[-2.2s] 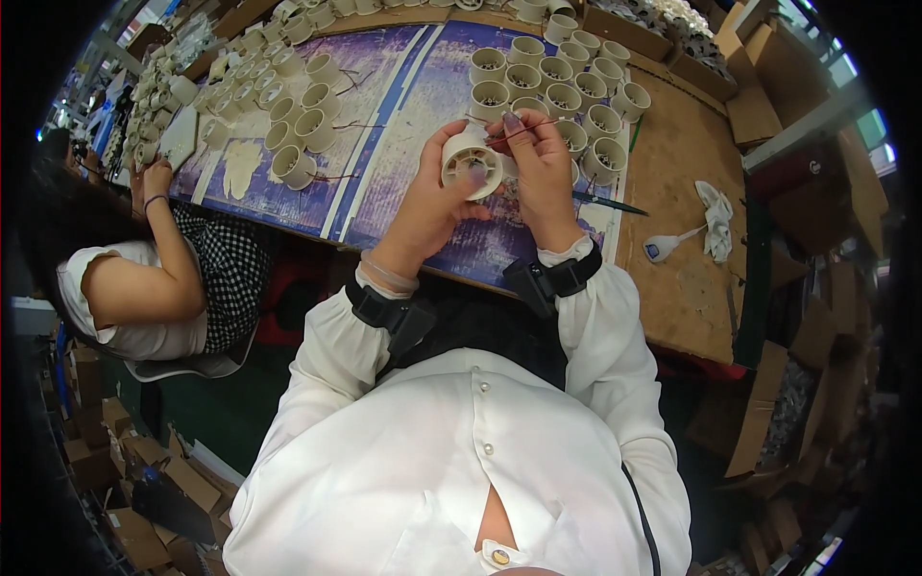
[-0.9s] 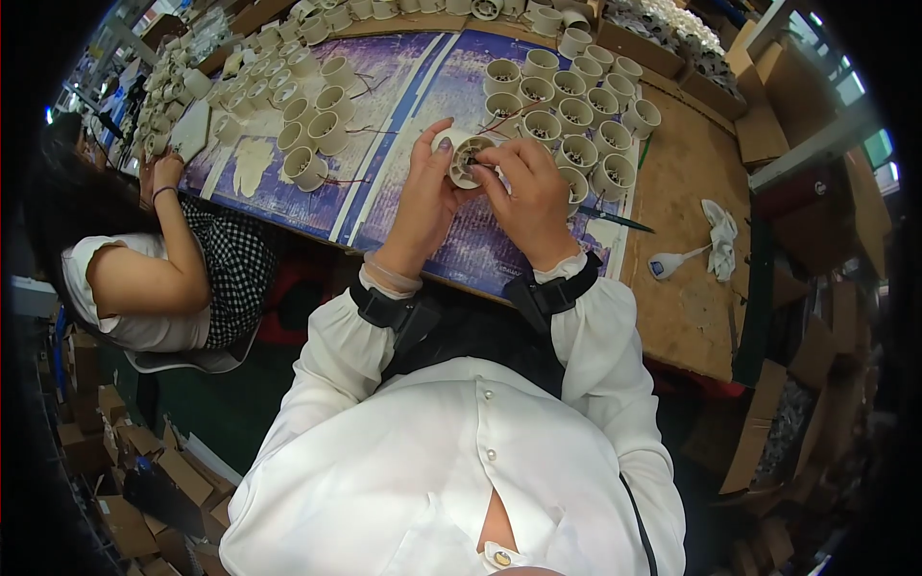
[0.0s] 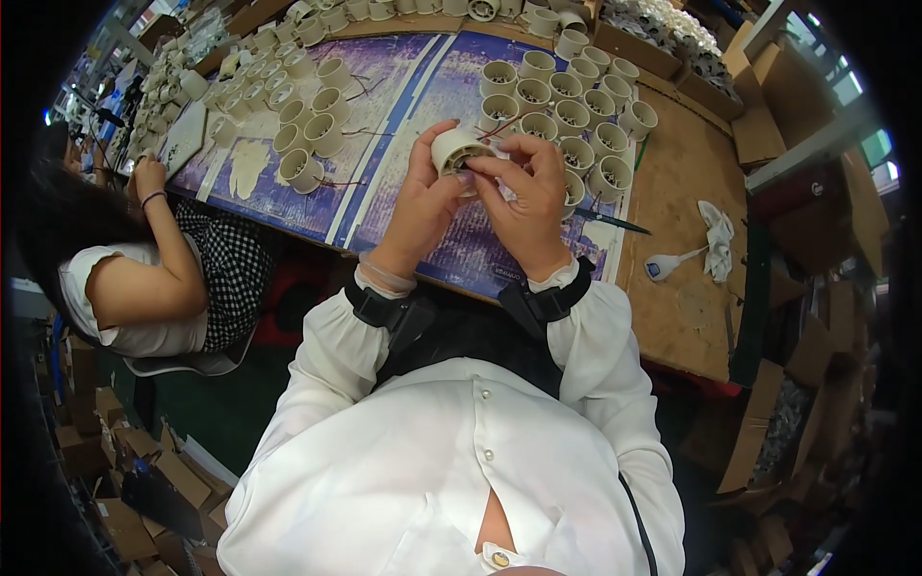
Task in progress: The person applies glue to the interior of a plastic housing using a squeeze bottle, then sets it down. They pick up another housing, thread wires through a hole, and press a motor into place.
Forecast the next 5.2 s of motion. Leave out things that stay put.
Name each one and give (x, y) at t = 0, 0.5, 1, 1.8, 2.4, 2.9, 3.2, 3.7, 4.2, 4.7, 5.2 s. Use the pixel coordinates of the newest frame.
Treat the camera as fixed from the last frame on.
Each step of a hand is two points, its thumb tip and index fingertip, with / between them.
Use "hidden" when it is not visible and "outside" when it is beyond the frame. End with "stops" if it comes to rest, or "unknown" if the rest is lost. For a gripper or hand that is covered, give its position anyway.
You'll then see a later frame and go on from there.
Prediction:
cream cylindrical plastic housing with red and black wires: (460, 154) (446, 163) (456, 172) (465, 176) (466, 154) (472, 162) (473, 159) (521, 137) (511, 144) (521, 153) (521, 154)
left hand: (460, 173)/(456, 123) (457, 184)/(442, 122) (470, 198)/(459, 137) (479, 191)/(466, 147) (474, 179)/(473, 134) (461, 158)/(471, 129) (464, 154)/(477, 127) (507, 133)/(530, 110) (504, 141)/(529, 116) (514, 152)/(538, 124) (514, 153)/(540, 125)
right hand: (485, 173)/(483, 160) (500, 161)/(496, 136) (502, 158)/(490, 146) (496, 159)/(485, 156) (509, 145)/(504, 144) (512, 151)/(514, 148) (517, 146)/(516, 143) (565, 128)/(557, 126) (561, 134)/(553, 137) (573, 134)/(571, 136) (577, 130)/(570, 134)

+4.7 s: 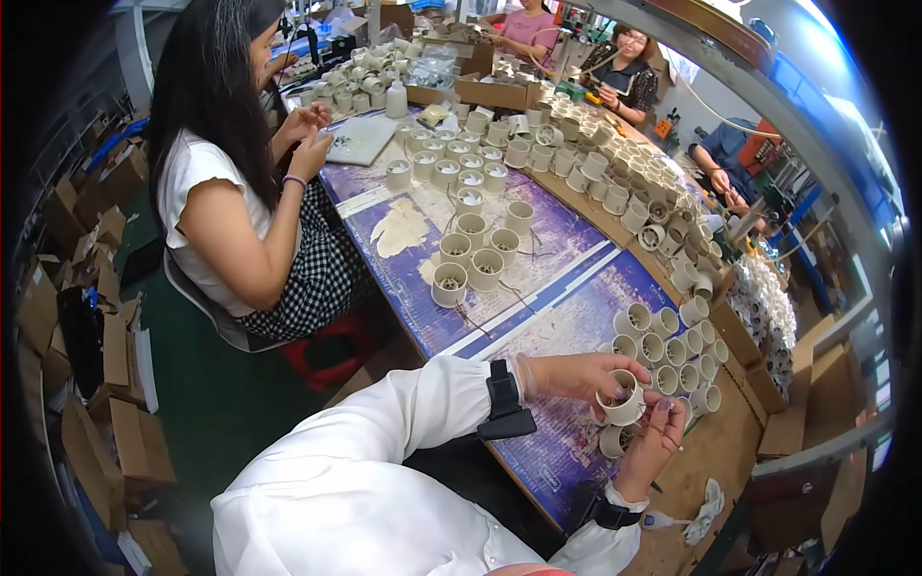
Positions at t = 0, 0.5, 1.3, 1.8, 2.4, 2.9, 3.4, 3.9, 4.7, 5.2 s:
cream cylindrical plastic housing with red and black wires: (621, 396) (620, 398) (619, 399) (618, 397) (615, 395) (617, 376) stops
left hand: (619, 396)/(645, 381) (620, 397)/(646, 382) (613, 400)/(646, 384) (614, 399)/(646, 384) (615, 392)/(641, 382) (611, 369)/(638, 362) stops
right hand: (664, 403)/(661, 402) (669, 402)/(662, 401) (665, 405)/(661, 403) (666, 402)/(660, 402) (663, 402)/(657, 401) (650, 396)/(647, 393) (642, 395)/(640, 391) (639, 396)/(638, 390) stops

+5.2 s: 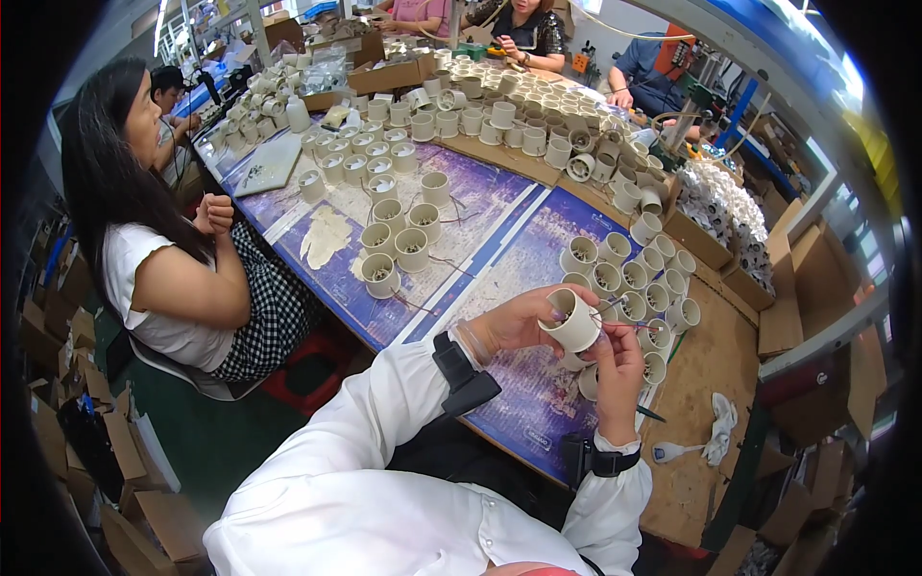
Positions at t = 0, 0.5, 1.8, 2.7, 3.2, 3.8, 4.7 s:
cream cylindrical plastic housing with red and black wires: (571, 320) hidden hidden (559, 296) (561, 297) (560, 302) (551, 295)

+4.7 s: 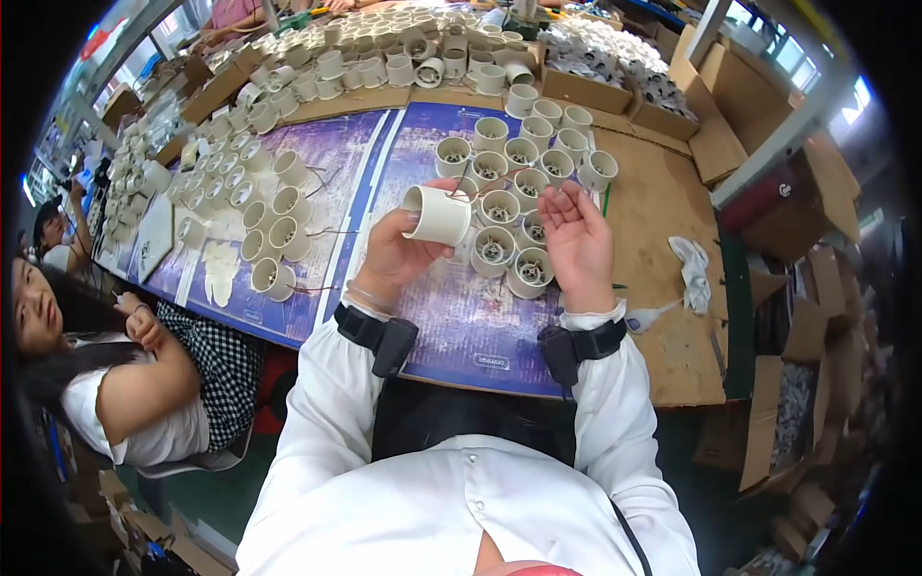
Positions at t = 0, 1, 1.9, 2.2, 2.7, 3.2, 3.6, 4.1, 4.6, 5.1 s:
cream cylindrical plastic housing with red and black wires: (436, 216) (463, 210) (466, 213) (453, 220) (458, 224) (461, 218) (460, 229) (461, 226) stops
left hand: (412, 213)/(457, 184) (445, 212)/(478, 182) (448, 215)/(481, 187) (436, 222)/(472, 190) (437, 222)/(477, 192) (444, 221)/(481, 189) (440, 228)/(480, 195) unknown
right hand: (585, 197)/(569, 187) (641, 190)/(590, 161) (617, 195)/(588, 189) (604, 200)/(581, 196) (605, 203)/(580, 197) stops

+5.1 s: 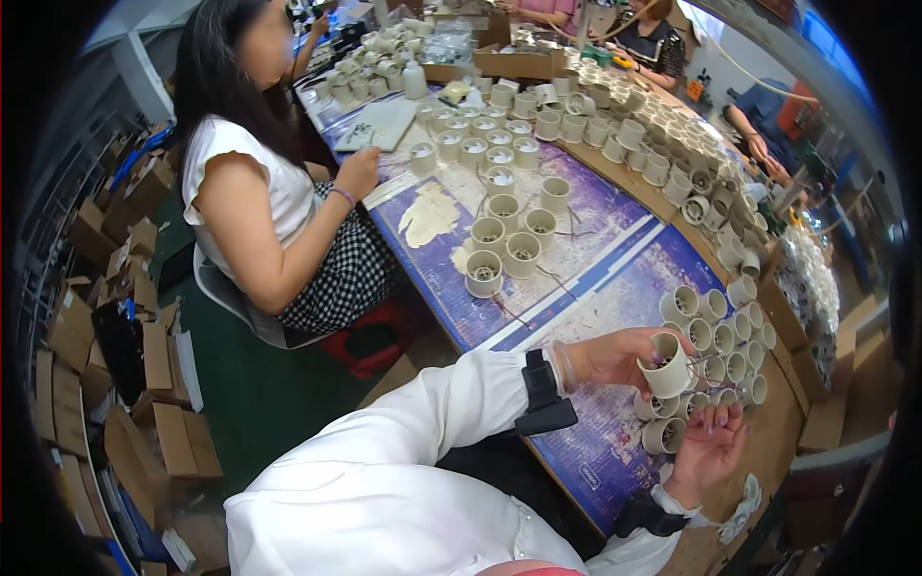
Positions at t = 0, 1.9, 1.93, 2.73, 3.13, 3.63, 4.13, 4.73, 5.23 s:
cream cylindrical plastic housing with red and black wires: (666, 366) (655, 380) (655, 381) (630, 343) (662, 358) (663, 374) (655, 390) (667, 376) (663, 380)
left hand: (657, 360)/(690, 350) (653, 374)/(688, 367) (652, 373)/(688, 366) (628, 326)/(663, 325) (661, 349)/(684, 336) (663, 368)/(686, 352) (657, 392)/(679, 369) (666, 369)/(684, 353) (664, 370)/(684, 359)
right hand: (747, 425)/(736, 408) (724, 422)/(731, 404) (723, 420)/(729, 403) (709, 409)/(710, 394) (716, 404)/(717, 387) (694, 395)/(702, 373) (680, 402)/(681, 391) (693, 390)/(695, 385) (685, 398)/(696, 389)

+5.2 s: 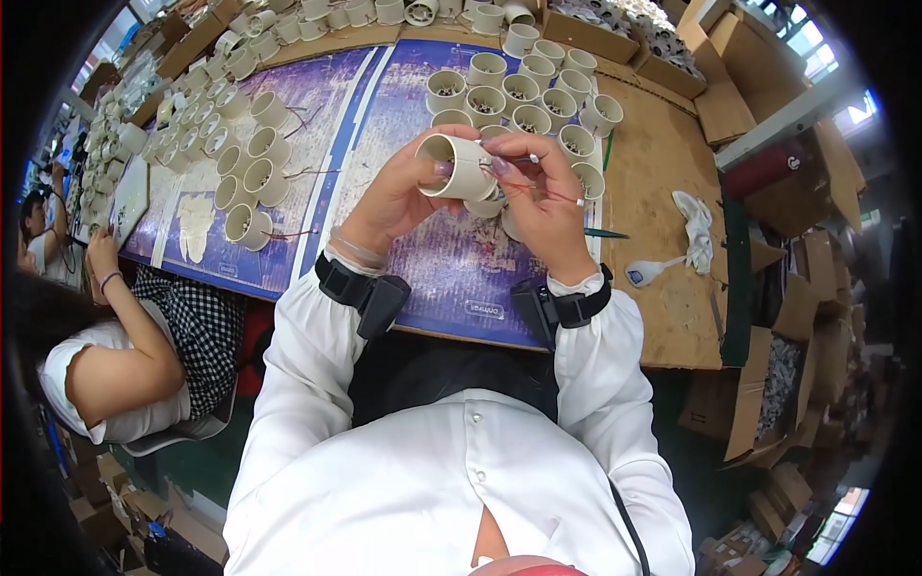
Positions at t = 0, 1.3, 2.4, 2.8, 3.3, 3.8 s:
cream cylindrical plastic housing with red and black wires: (457, 168) (447, 167) (462, 176) (469, 177) (482, 180) (465, 168)
left hand: (442, 159)/(474, 132) (445, 160)/(455, 128) (439, 155)/(481, 145) (447, 162)/(486, 148) (483, 189)/(478, 145) (460, 171)/(474, 137)
right hand: (499, 167)/(502, 148) (499, 166)/(501, 167) (523, 151)/(495, 161) (533, 146)/(506, 147) (547, 135)/(524, 137) (541, 138)/(520, 138)

